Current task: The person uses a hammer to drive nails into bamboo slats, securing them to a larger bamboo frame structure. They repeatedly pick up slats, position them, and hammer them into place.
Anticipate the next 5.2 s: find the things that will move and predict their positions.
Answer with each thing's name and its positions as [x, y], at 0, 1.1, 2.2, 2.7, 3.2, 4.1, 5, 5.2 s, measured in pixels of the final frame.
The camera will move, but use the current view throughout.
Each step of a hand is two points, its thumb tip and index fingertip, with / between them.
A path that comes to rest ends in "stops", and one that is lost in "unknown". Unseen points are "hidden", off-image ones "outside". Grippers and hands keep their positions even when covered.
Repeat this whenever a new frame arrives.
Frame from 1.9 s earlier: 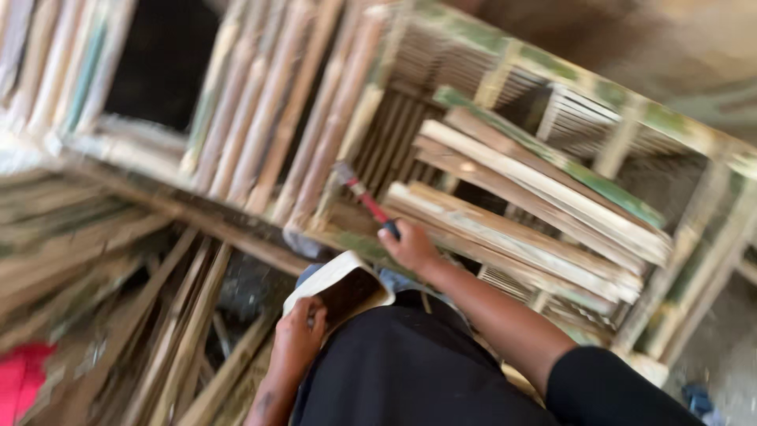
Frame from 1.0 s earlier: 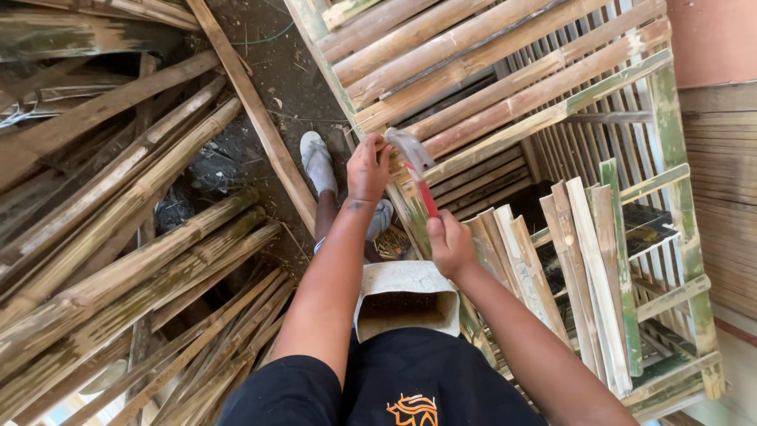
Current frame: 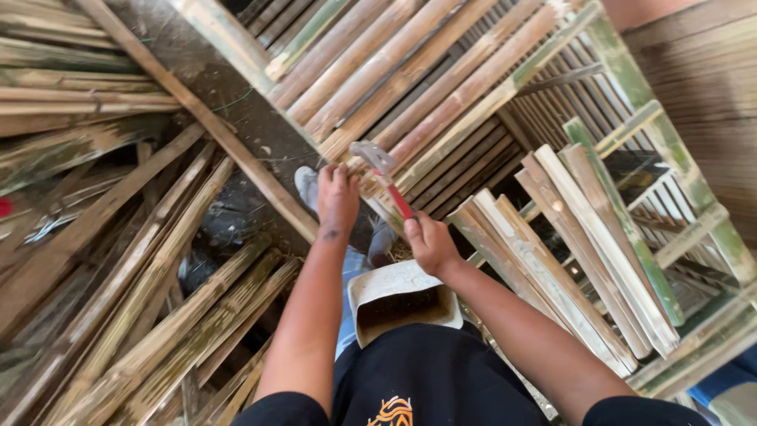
red-handled claw hammer: [394, 193] [390, 191] [409, 188] stops
large bamboo frame structure: [485, 112] [485, 112] [485, 112] [498, 95] [514, 86] [474, 118] [464, 88] [442, 91]
left hand: [354, 179]/[345, 165] [356, 181]/[347, 168] [355, 157]/[361, 161] [365, 147]/[369, 146] [371, 160]/[373, 151] [345, 177]/[348, 177] [348, 183]/[350, 181] [340, 194]/[338, 199]
right hand: [409, 222]/[407, 219] [409, 209]/[417, 215] [462, 241]/[477, 239] [504, 290]/[485, 288] [495, 291]/[486, 289] [502, 303]/[484, 306] [481, 300]/[467, 303] [475, 303]/[462, 307]

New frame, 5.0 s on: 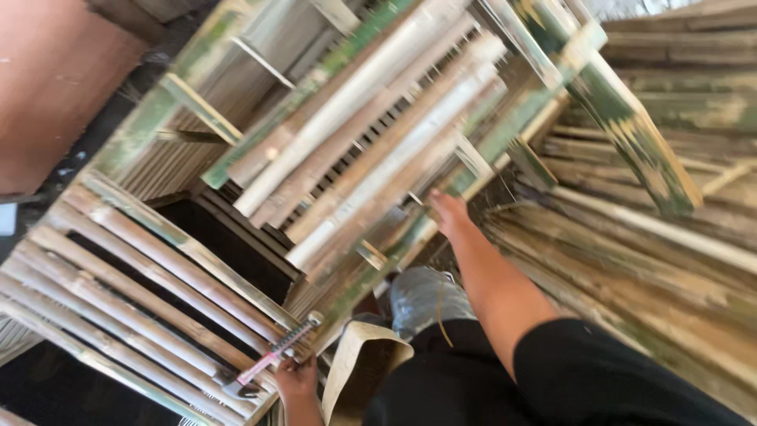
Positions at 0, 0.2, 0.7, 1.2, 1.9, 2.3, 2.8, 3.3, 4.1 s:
red-handled claw hammer: [270, 359] [270, 359] [270, 359] [219, 386] [286, 367] [259, 364] [211, 317] hidden hidden
large bamboo frame structure: [195, 254] [198, 269] [207, 259] [175, 240] stops
thin bamboo strip: hidden hidden hidden hidden hidden hidden hidden [188, 364] [210, 391]
left hand: [289, 352]/[293, 339] [300, 356]/[310, 349] [306, 334]/[311, 331] [284, 357]/[288, 353] [294, 348]/[302, 350] [295, 358]/[297, 362] [183, 414]/[186, 407] [204, 386]/[201, 388] [226, 412]/[233, 412]
right hand: [431, 187]/[439, 195] [437, 190]/[446, 198] [409, 219]/[418, 209] [260, 356]/[245, 346] [310, 347]/[314, 329] [288, 344]/[292, 326] [196, 331]/[175, 327] [185, 372]/[169, 355] [179, 381]/[167, 364]

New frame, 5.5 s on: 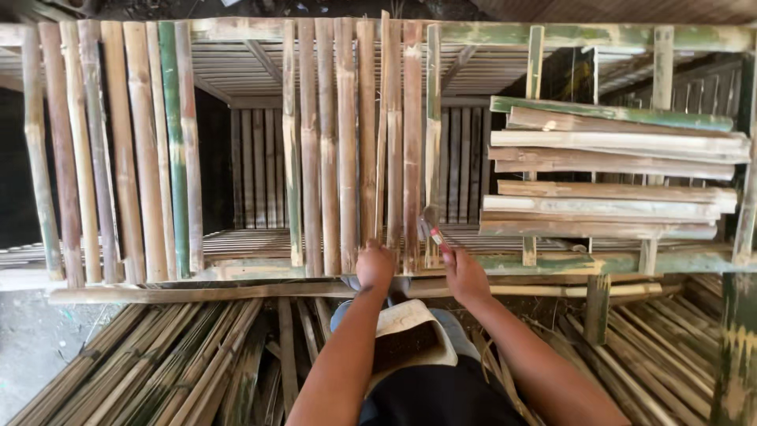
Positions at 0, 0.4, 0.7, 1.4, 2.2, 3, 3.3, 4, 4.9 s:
red-handled claw hammer: [438, 239] [446, 249] [444, 249] [444, 249] [460, 246] [539, 207] [485, 263] [494, 243] [454, 159]
thin bamboo strip: [382, 130] [387, 137] [387, 135] [391, 131] [381, 141] [385, 118] [387, 117] [384, 150] [384, 150]
left hand: [383, 249]/[376, 247] [389, 250]/[371, 238] [383, 246]/[376, 239] [390, 253]/[380, 237] [430, 250]/[428, 237] [359, 200]/[350, 195] [393, 180]/[379, 162] [434, 328]/[436, 323] [385, 191]/[391, 185]
right hand: [446, 256]/[450, 257] [453, 264]/[458, 263] [454, 266]/[459, 267] [453, 266]/[459, 270] [447, 261]/[448, 268] [528, 218]/[534, 225] [490, 270]/[495, 260] [489, 261]/[491, 252] [458, 205]/[463, 205]

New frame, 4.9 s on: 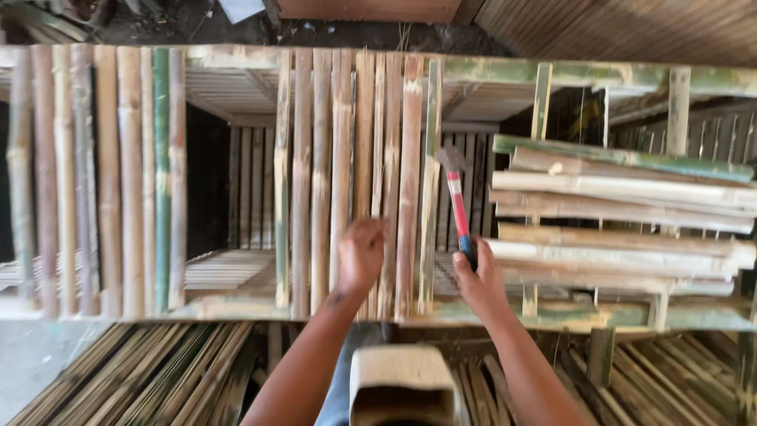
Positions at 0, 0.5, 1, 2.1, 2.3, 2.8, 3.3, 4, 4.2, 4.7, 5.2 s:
red-handled claw hammer: [457, 201] [409, 92] [394, 79] [394, 68] [388, 65] [414, 67] [397, 71] [464, 209] [471, 229] [418, 249] [397, 259]
thin bamboo strip: [377, 178] hidden hidden [373, 63] [371, 57] [370, 60] [367, 148] stops
left hand: [380, 231]/[386, 224] [365, 42]/[357, 35] [370, 48]/[361, 39] [366, 78]/[359, 76] [365, 74]/[358, 72] [365, 74]/[357, 72] [382, 165]/[374, 157] [460, 310]/[456, 289] [472, 310]/[465, 290] [480, 368]/[479, 354] [455, 371]/[457, 358]
right hand: [458, 253]/[464, 249] [410, 139]/[417, 153] [401, 118]/[411, 134] [390, 113]/[397, 132] [390, 110]/[398, 129] [394, 117]/[397, 129] [404, 114]/[413, 126] [495, 248]/[497, 263] [509, 264]/[512, 274] [460, 272]/[472, 273] [427, 271]/[441, 266]

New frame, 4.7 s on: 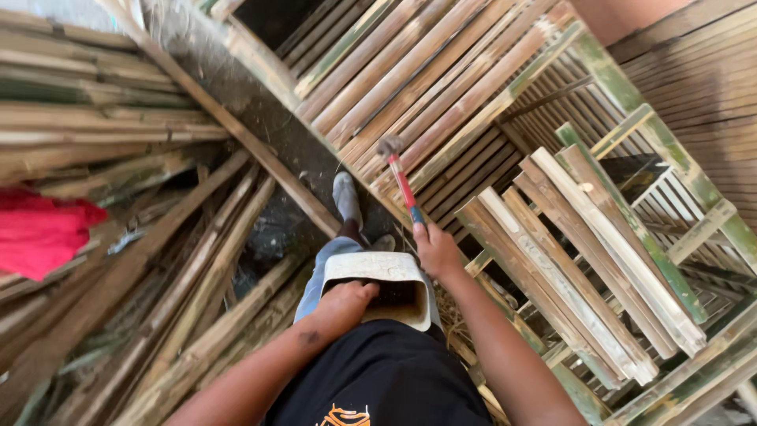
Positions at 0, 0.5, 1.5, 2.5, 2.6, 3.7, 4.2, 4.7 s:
red-handled claw hammer: [403, 186] [374, 174] [367, 149] [408, 186] [369, 165] [396, 200] [394, 175] [394, 175]
bundle of bamboo slats: [574, 260] [574, 260] [574, 260] [574, 260] [574, 260] [574, 260] [574, 260] [601, 277]
left hand: [362, 304]/[371, 296] [347, 277]/[357, 269] [351, 144]/[349, 137] [348, 147]/[340, 149] [347, 148]/[340, 149] [393, 224]/[392, 221] [489, 295]/[483, 299] [504, 267]/[488, 271]
right hand: [418, 225]/[424, 239] [393, 207]/[406, 218] [385, 200]/[389, 211] [390, 209]/[392, 209] [386, 205]/[395, 210] [432, 248]/[443, 235] [524, 313]/[538, 309] [604, 227]/[628, 222]

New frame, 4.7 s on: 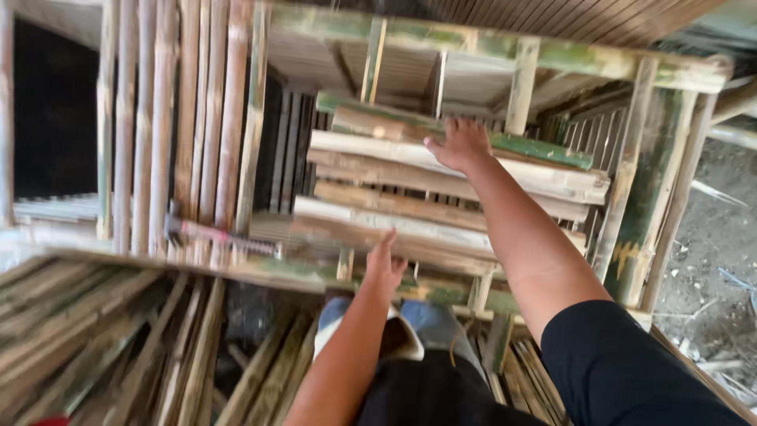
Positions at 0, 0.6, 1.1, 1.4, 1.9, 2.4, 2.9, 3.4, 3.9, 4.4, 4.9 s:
bundle of bamboo slats: [450, 189] [410, 228] [229, 137] [193, 143] [173, 136] [161, 132] stops
tan bamboo slat: hidden hidden hidden hidden hidden [106, 129] [304, 114] [392, 141] [408, 150] [404, 157] [404, 157]
gray-green bamboo slat: hidden hidden hidden hidden hidden [91, 54] [445, 168] [439, 150] [434, 156] [427, 162] [414, 161]
left hand: [394, 231]/[394, 239] [367, 204]/[380, 205] [163, 125]/[192, 127] [191, 141]/[150, 159] [176, 161]/[169, 159] [159, 144]/[170, 143] [317, 158]/[323, 155] [380, 177]/[377, 170] [397, 180]/[392, 173] [394, 188]/[385, 177] [329, 318]/[332, 305]
right hand: [426, 143]/[448, 121] [401, 208]/[406, 210] [182, 127]/[218, 119] [189, 146]/[194, 113] [195, 135]/[206, 133] [238, 169]/[231, 149] [430, 222]/[439, 216] [427, 204]/[435, 199] [419, 228]/[425, 220] [417, 226]/[433, 215] [303, 234]/[298, 225]

